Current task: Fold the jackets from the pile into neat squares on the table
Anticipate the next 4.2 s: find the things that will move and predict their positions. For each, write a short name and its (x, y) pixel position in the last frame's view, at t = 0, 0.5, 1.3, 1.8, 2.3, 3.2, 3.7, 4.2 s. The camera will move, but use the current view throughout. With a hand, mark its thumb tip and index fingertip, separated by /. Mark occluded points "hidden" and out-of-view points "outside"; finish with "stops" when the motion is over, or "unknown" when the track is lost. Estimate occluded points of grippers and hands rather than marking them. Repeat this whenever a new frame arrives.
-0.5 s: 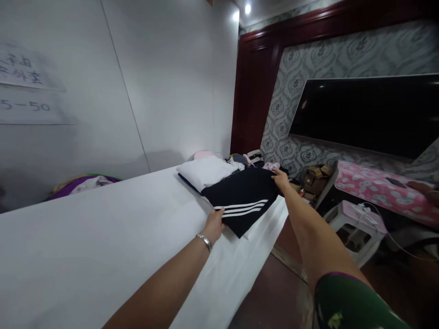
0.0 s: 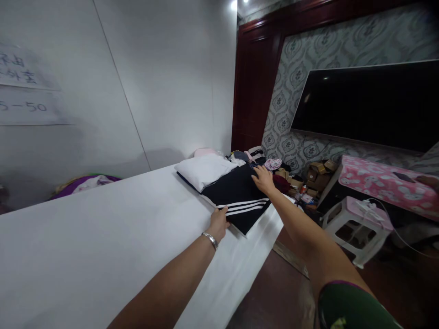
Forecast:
left hand: (228, 206)/(227, 206) (219, 225)/(217, 228) (97, 326)/(110, 320) outside unknown
right hand: (253, 176)/(253, 169) (238, 189)/(240, 183) (209, 227)/(206, 216) outside outside outside outside (172, 237)/(156, 242)

